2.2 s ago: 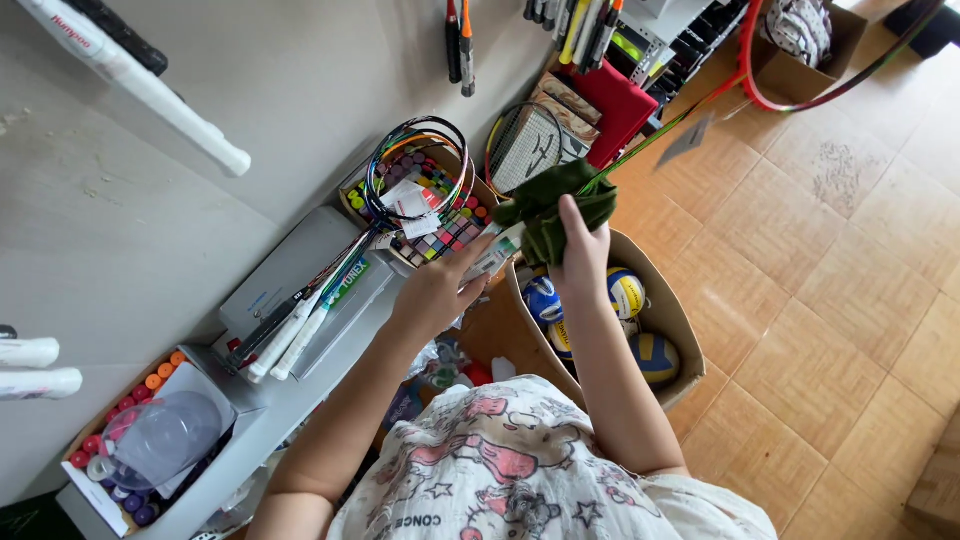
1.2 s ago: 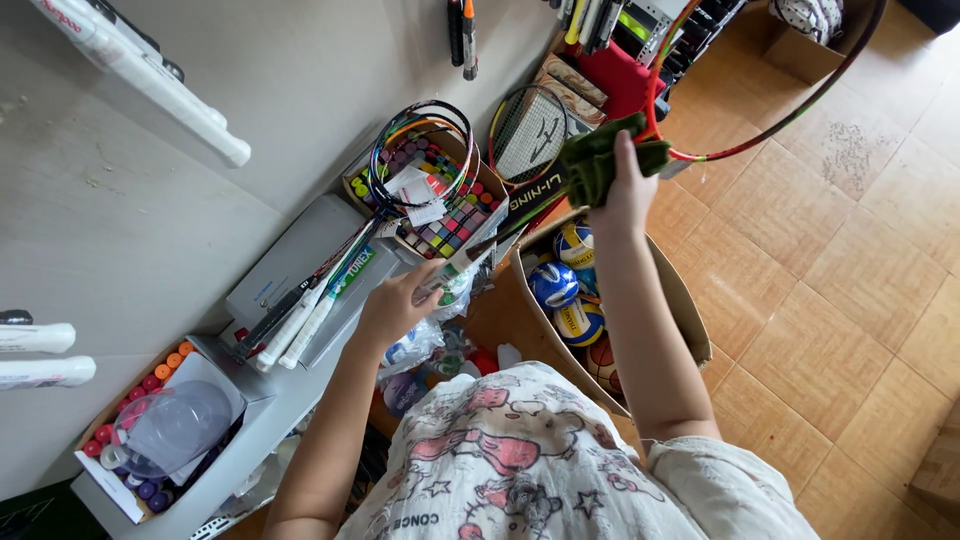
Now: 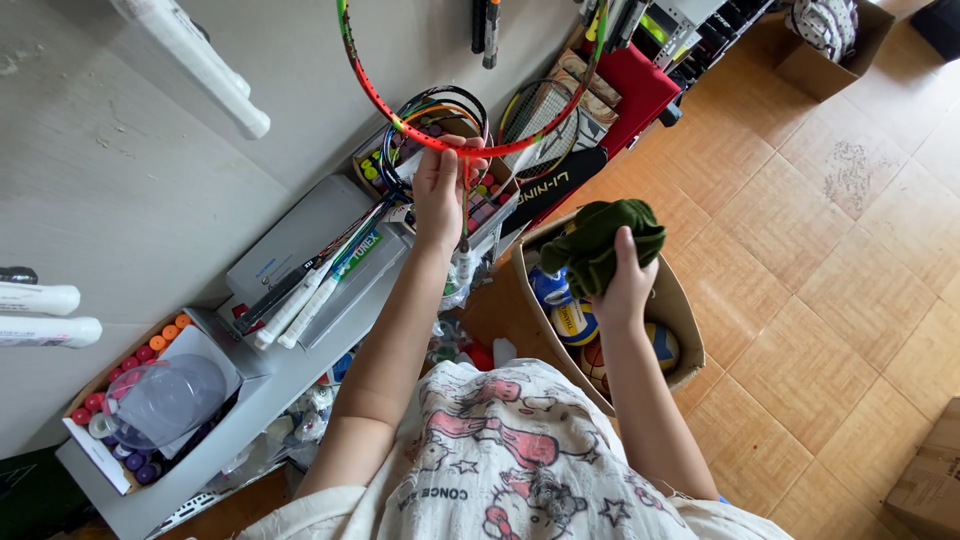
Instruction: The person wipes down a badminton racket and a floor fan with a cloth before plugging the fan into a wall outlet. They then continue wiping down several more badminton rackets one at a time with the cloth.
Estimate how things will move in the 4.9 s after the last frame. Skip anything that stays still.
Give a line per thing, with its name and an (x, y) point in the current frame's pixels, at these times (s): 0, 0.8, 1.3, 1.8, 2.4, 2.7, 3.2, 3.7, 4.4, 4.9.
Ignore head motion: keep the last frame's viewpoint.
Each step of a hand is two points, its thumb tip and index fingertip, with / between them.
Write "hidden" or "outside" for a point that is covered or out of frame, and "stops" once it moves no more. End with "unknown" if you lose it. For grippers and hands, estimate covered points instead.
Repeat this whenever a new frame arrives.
dark green cloth: (600, 243) (547, 218) (523, 235) (564, 248) (569, 175) (577, 174) (684, 83) (533, 132) (566, 97) (580, 211)
red and green badminton racket: (466, 162) (472, 174) (499, 180) (495, 182) (505, 182) (508, 190) (473, 228) (477, 248) (453, 247) (488, 232)
left hand: (449, 147)/(465, 141) (456, 158)/(473, 153) (482, 163)/(501, 160) (478, 168)/(495, 165) (494, 174)/(508, 168) (500, 183)/(514, 183) (472, 222)/(475, 226) (477, 237)/(473, 233) (453, 238)/(448, 236) (485, 224)/(483, 218)
right hand: (628, 231)/(622, 218) (544, 218)/(544, 191) (514, 244)/(512, 206) (580, 225)/(568, 205) (558, 188)/(569, 167) (576, 166)/(597, 151) (653, 99)/(699, 54) (520, 177)/(486, 146) (563, 137)/(564, 64) (580, 200)/(590, 192)

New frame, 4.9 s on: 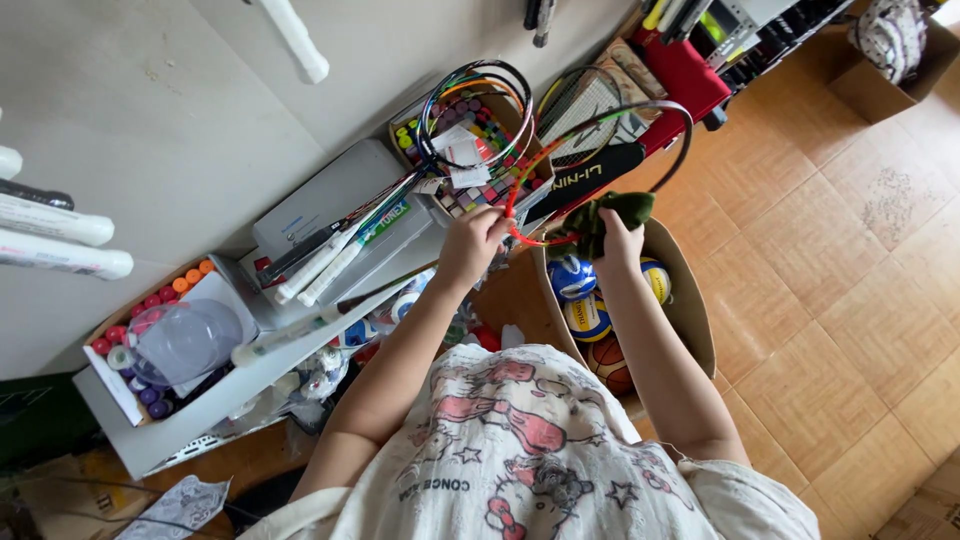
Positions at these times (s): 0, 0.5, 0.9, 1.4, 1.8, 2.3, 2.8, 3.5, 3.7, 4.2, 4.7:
dark green cloth: (603, 220) (679, 197) (658, 196) (617, 225) (589, 242) (572, 238) (561, 242) (590, 250) (594, 256) (564, 252) (535, 237)
red and green badminton racket: (511, 231) (534, 200) (496, 179) (387, 151) (411, 171) (405, 169) (337, 206) stops
blue and yellow badminton racket: hidden hidden hidden hidden hidden hidden hidden outside outside outside (607, 15)
left hand: (509, 223)/(508, 217) (472, 247)/(471, 209) (433, 219)/(436, 212) (376, 231)/(375, 221) (378, 241)/(379, 232) (374, 243)/(374, 233) (406, 188)/(407, 163) outside outside outside (456, 218)/(463, 184)
right hand: (605, 210)/(615, 203) (678, 193)/(699, 181) (665, 184)/(674, 177) (629, 212)/(641, 203) (597, 232)/(608, 222) (578, 236)/(583, 225) (568, 236)/(570, 223) (604, 251)/(603, 233) (605, 259)/(608, 241) (577, 252)/(578, 235) (549, 243)/(549, 225)

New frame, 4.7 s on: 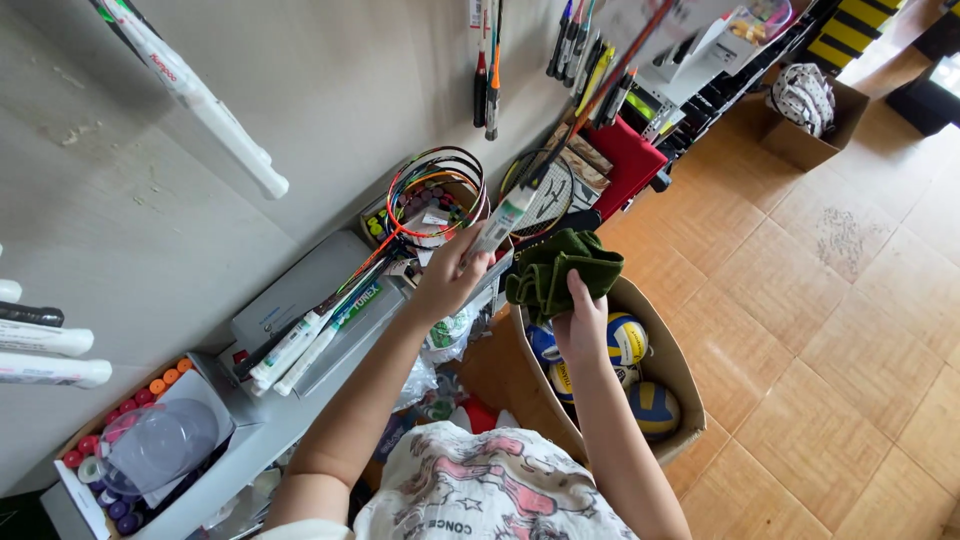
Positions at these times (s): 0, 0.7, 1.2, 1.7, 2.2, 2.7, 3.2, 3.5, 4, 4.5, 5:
dark green cloth: (561, 268) (596, 228) (528, 274) (568, 279) (666, 223) (622, 235) (726, 220) (677, 226) (696, 200) (622, 175) (474, 237)
blue and yellow badminton racket: (618, 67) (686, 179) (659, 182) (592, 150) (608, 205) (561, 227) (529, 242) (495, 238) (497, 243) (511, 276) (464, 308)
left hand: (487, 253)/(492, 222) (463, 329)/(463, 299) (462, 322)/(458, 304) (466, 314)/(459, 299) (457, 335)/(448, 313) (468, 327)/(463, 325) (402, 297)/(396, 295) (478, 248)/(482, 226) (495, 258)/(498, 244) (500, 286)/(507, 269) (453, 319)/(453, 310)
right hand: (576, 274)/(574, 256) (615, 207)/(623, 200) (531, 253)/(536, 245) (570, 263)/(574, 253) (686, 213)/(680, 203) (630, 221)/(636, 217) (715, 204)/(735, 193) (684, 207)/(699, 197) (677, 204)/(700, 175) (588, 229)/(570, 204) (494, 241)/(466, 223)

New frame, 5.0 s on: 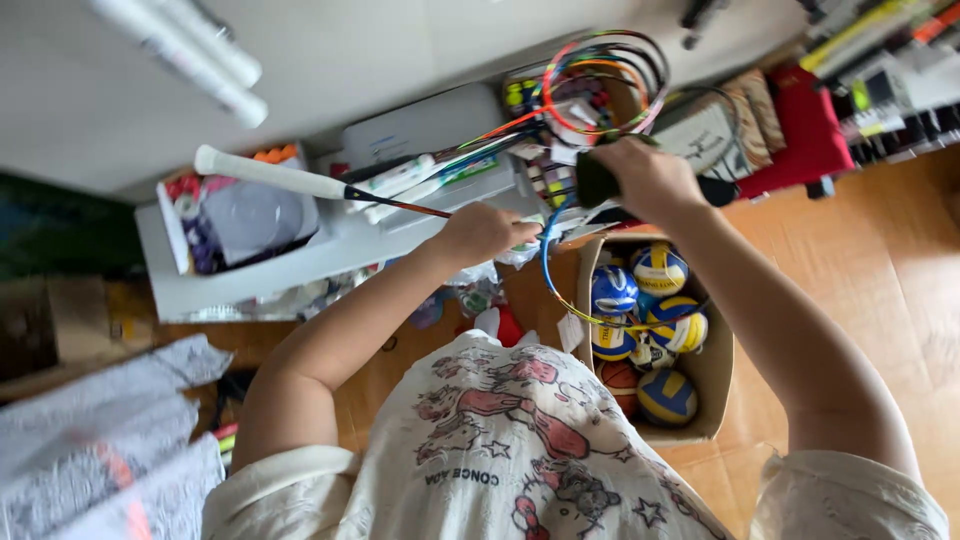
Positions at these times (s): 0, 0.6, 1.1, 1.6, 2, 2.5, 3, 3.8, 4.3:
dark green cloth: (600, 175) (414, 260) (299, 317) (222, 281) (111, 260) (121, 261) stops
blue and yellow badminton racket: (540, 237) (188, 343) (55, 431) (16, 445) (8, 456) (25, 401) (66, 297) outside outside
left hand: (524, 242)/(528, 233) (238, 341)/(227, 327) (143, 428)/(131, 423) (128, 438)/(116, 435) (134, 445)/(118, 443) (148, 388)/(132, 384) (156, 300)/(149, 291) outside outside
right hand: (610, 184)/(593, 150) (411, 238)/(421, 231) (297, 308)/(310, 292) (231, 263)/(234, 266) (142, 216)/(146, 216) (264, 218)/(264, 218) (289, 248)/(278, 241) (530, 155)/(540, 129) (628, 89)/(673, 58)

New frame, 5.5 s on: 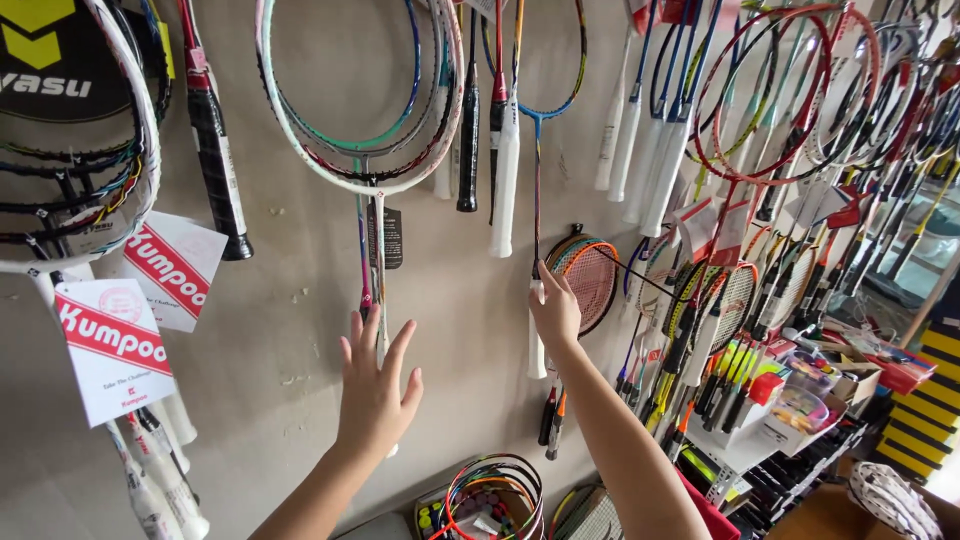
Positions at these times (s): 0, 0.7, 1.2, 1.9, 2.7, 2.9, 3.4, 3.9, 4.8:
red and green badminton racket: (446, 528) (446, 528) (446, 528) (503, 425) (629, 321) (655, 276) (731, 83) (650, 48) (482, 82)
left hand: (417, 371)/(409, 321) (426, 365)/(413, 327) (447, 465)/(450, 437) (436, 483)/(443, 471) (556, 420)/(560, 409) (576, 395)/(578, 374) (537, 329)/(535, 267) (503, 338)/(511, 282) (461, 391)/(456, 346)
right hand: (533, 292)/(543, 261) (495, 296)/(519, 261) (551, 421)/(569, 394) (574, 477)/(589, 455) (531, 474)/(529, 454) (554, 446)/(555, 426) (637, 327)/(657, 311) (605, 265)/(616, 253) (541, 309)/(570, 283)

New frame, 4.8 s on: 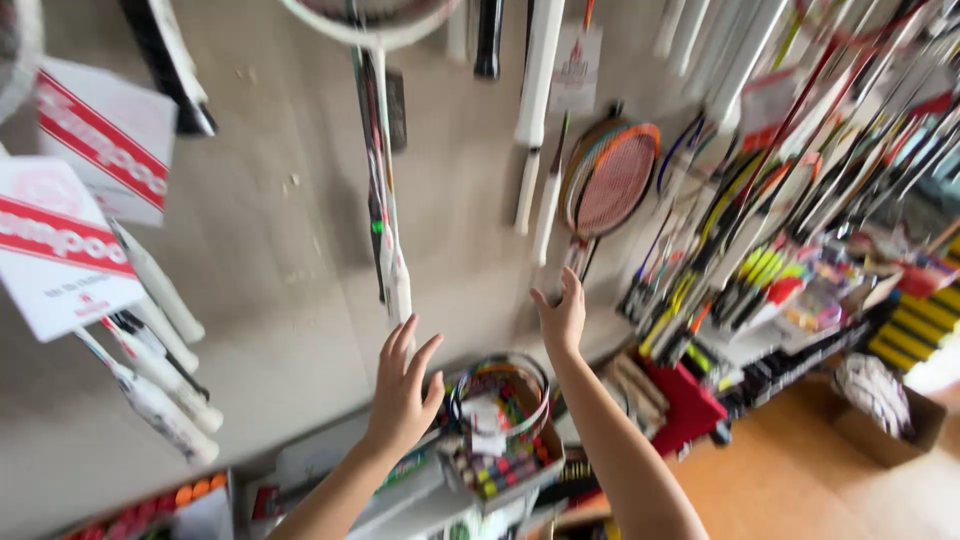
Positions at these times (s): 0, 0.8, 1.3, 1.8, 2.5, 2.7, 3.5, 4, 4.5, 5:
black and white badminton racket: hidden (478, 376) (485, 378) (596, 335) (658, 173) (608, 102) (605, 80) (552, 125) hidden hidden
left hand: (437, 374)/(438, 335) (446, 405)/(441, 394) (449, 396)/(448, 394) (518, 380)/(523, 374) (472, 331)/(438, 264) (459, 313)/(426, 248) (419, 324)/(395, 265) (396, 384)/(384, 342) (409, 424)/(410, 405) (431, 406)/(432, 401)
right hand: (535, 291)/(569, 269) (562, 409)/(563, 410) (579, 442)/(578, 440) (490, 424)/(499, 402) (534, 331)/(575, 302) (536, 280)/(569, 243) (547, 243)/(575, 206) (514, 307)/(537, 285) (529, 383)/(545, 369) (536, 409)/(549, 396)

